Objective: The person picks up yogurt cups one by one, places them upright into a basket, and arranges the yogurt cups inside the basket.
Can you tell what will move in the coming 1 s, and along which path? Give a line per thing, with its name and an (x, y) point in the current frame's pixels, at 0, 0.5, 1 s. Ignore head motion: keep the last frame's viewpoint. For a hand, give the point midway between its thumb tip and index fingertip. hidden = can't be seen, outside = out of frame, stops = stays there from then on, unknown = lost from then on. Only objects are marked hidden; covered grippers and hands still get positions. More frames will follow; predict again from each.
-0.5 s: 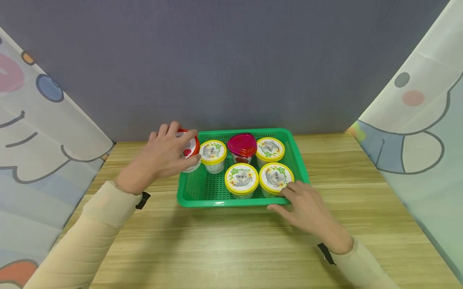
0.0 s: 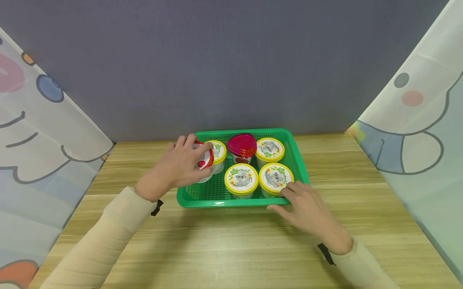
yogurt cup with red-rimmed white lid: (203, 161) (211, 172) (212, 177)
left hand: (209, 157) (218, 168) (220, 175)

